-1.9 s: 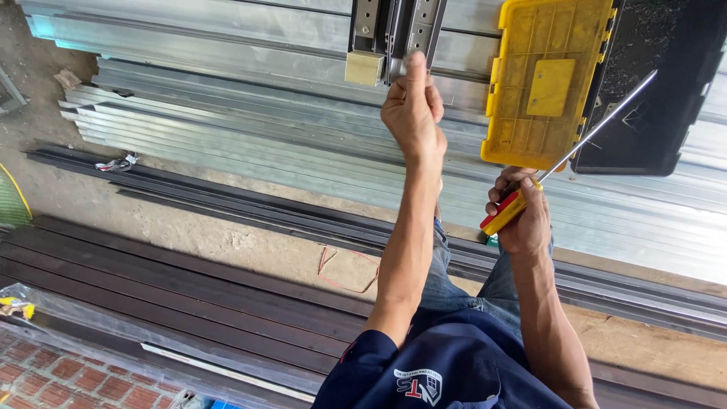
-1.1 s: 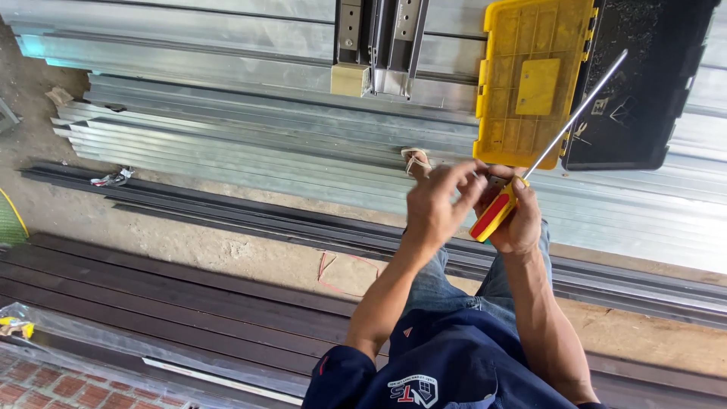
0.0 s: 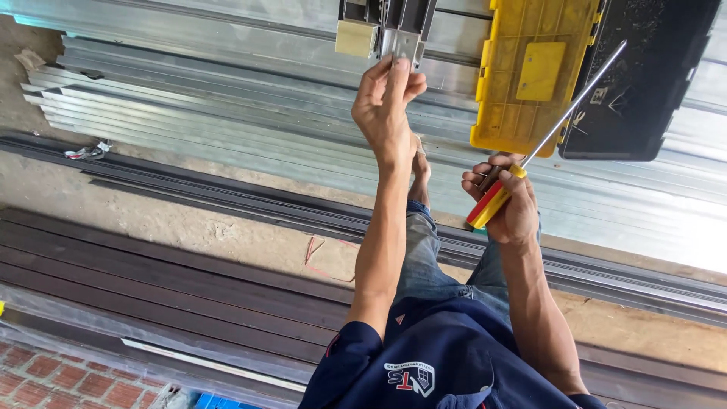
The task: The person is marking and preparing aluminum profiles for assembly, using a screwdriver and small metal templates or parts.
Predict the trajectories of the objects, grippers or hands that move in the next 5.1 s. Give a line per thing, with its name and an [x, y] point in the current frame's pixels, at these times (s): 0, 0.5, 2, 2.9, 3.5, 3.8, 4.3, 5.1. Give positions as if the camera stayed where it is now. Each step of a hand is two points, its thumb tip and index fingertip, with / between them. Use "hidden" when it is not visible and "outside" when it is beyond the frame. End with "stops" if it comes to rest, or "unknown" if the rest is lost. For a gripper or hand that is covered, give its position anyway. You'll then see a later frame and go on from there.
small metal plate with holes: [403, 48] [407, 35] outside stops
small metal plate with holes: hidden hidden [472, 157] [471, 168] [439, 138] [409, 62] [406, 46] [412, 17]
left hand: [402, 69]/[399, 61] [401, 57]/[391, 47] [459, 165]/[458, 161] [465, 175]/[459, 155] [430, 141]/[424, 121] [396, 76]/[396, 74] [395, 62]/[390, 63] [401, 40]/[398, 40]
right hand: [502, 173]/[492, 162] [508, 173]/[499, 163] [515, 169]/[501, 143] [481, 173]/[473, 166] [487, 170]/[480, 169] [493, 170]/[486, 172] [498, 168]/[492, 177] [489, 169]/[488, 178]

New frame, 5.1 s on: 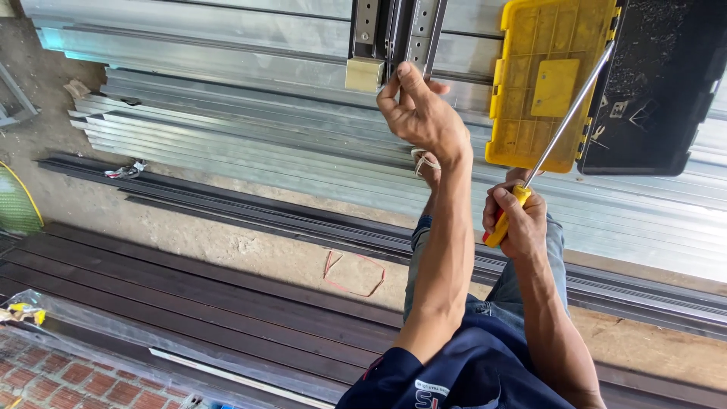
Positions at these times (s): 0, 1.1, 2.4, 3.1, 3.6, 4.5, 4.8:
yellow and red screwdriver: [534, 174] [541, 176] [533, 177] [551, 175] [556, 172] [567, 176] [555, 180]
small metal plate with holes: hidden [488, 182] [474, 199] [418, 73] [419, 54] hidden hidden
left hand: [406, 73]/[405, 72] [483, 192]/[477, 182] [475, 207]/[473, 191] [414, 89]/[418, 88] [417, 80]/[427, 84] [479, 177]/[478, 162] [494, 199]/[489, 190]
right hand: [498, 189]/[496, 198] [515, 194]/[497, 165] [489, 196]/[489, 185] [512, 188]/[508, 193] [516, 186]/[513, 191] [545, 189]/[524, 163] [535, 191]/[513, 164]

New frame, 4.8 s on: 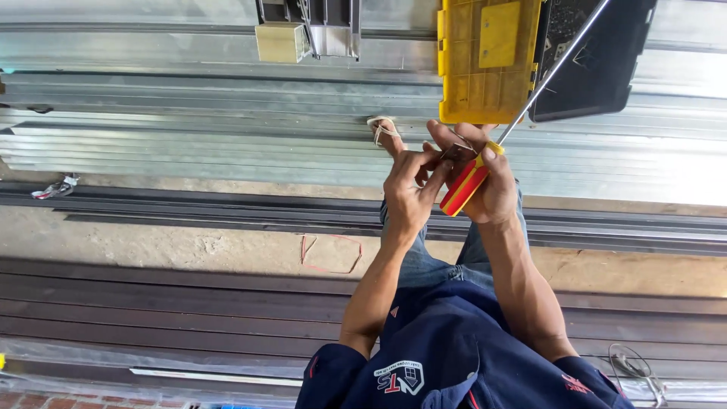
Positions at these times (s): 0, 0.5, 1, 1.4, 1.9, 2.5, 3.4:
yellow and red screwdriver: [507, 133] [511, 129] [515, 127] [512, 128] [511, 127] [503, 138] [541, 206]
small metal plate with holes: [457, 157] [343, 67] [337, 38] outside outside hidden hidden
left hand: [449, 162]/[442, 154] [330, 85]/[332, 85] [330, 59]/[334, 62] [345, 37]/[359, 39] [370, 60]/[335, 23] [418, 140]/[419, 121] [535, 13]/[542, 4]
right hand: [488, 148]/[463, 122] [485, 148]/[467, 133] [484, 144]/[469, 137] [480, 145]/[469, 139] [478, 144]/[466, 136] [483, 162]/[482, 146] [530, 214]/[531, 210]

